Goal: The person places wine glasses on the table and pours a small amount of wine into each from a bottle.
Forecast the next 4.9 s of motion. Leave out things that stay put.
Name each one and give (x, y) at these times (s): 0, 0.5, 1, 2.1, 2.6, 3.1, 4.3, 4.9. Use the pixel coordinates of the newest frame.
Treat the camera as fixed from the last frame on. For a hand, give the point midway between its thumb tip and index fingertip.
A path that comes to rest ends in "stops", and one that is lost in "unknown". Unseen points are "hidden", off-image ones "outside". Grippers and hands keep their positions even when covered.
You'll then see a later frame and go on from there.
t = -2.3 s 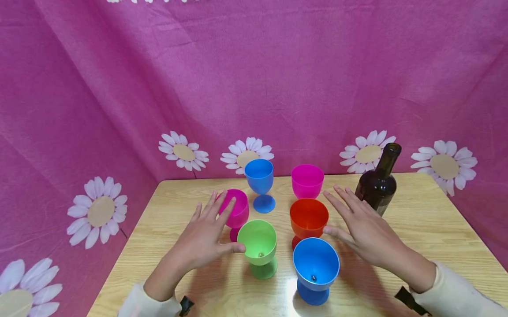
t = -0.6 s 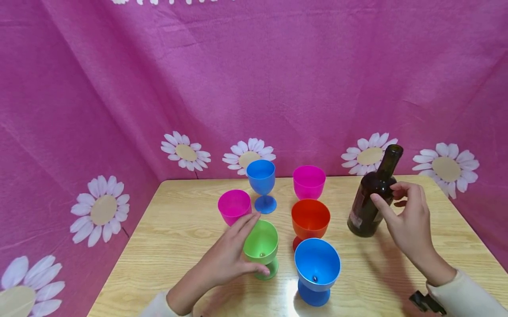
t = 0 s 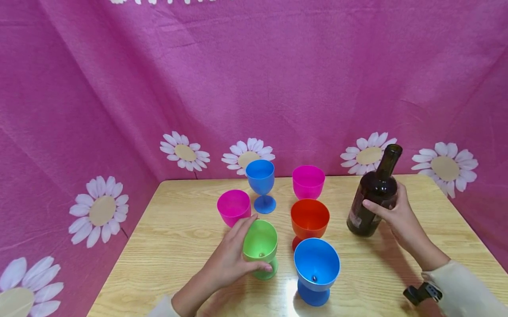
dark glass wine bottle: (375, 192) (375, 192) (375, 192) (365, 200) (357, 208) (348, 216) (351, 225) (349, 227)
right hand: (374, 187) (370, 188) (370, 187) (358, 196) (348, 205) (342, 213) (339, 223) (338, 226)

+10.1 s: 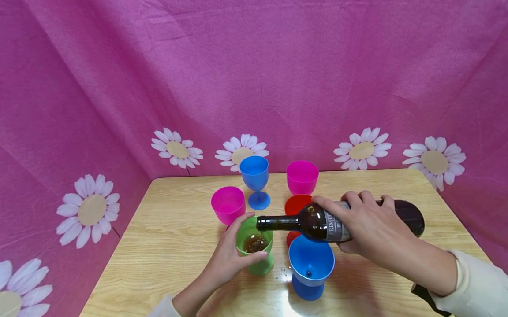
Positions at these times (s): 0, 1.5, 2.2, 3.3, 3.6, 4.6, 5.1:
dark glass wine bottle: (341, 222) (340, 222) (339, 224) (343, 213) (351, 208) (360, 191) (358, 193)
right hand: (325, 222) (325, 222) (324, 223) (336, 212) (340, 205) (356, 185) (355, 185)

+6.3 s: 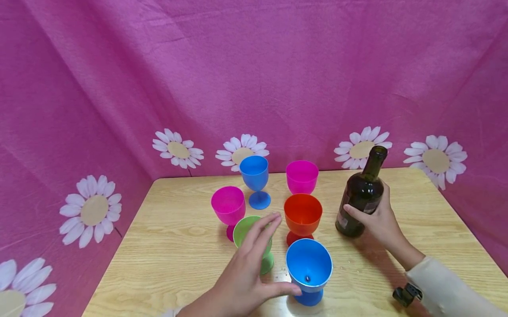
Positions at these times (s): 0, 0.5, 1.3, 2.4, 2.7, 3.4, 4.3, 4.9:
dark glass wine bottle: (362, 194) (361, 194) (361, 194) (358, 208) (360, 215) (363, 224) (370, 222) (370, 221)
left hand: (295, 244) (322, 254) stops
right hand: (357, 188) (358, 188) (357, 188) (353, 204) (352, 210) (352, 224) (355, 222) (357, 221)

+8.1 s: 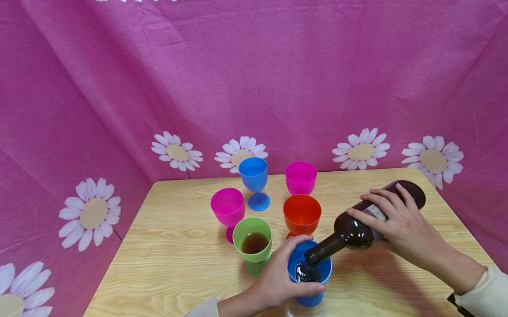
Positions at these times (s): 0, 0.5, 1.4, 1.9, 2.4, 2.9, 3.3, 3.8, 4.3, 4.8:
right hand: (356, 221) (355, 221) (354, 221) (354, 222) (354, 222) (355, 222) (351, 222) (355, 222) (354, 224) (350, 231)

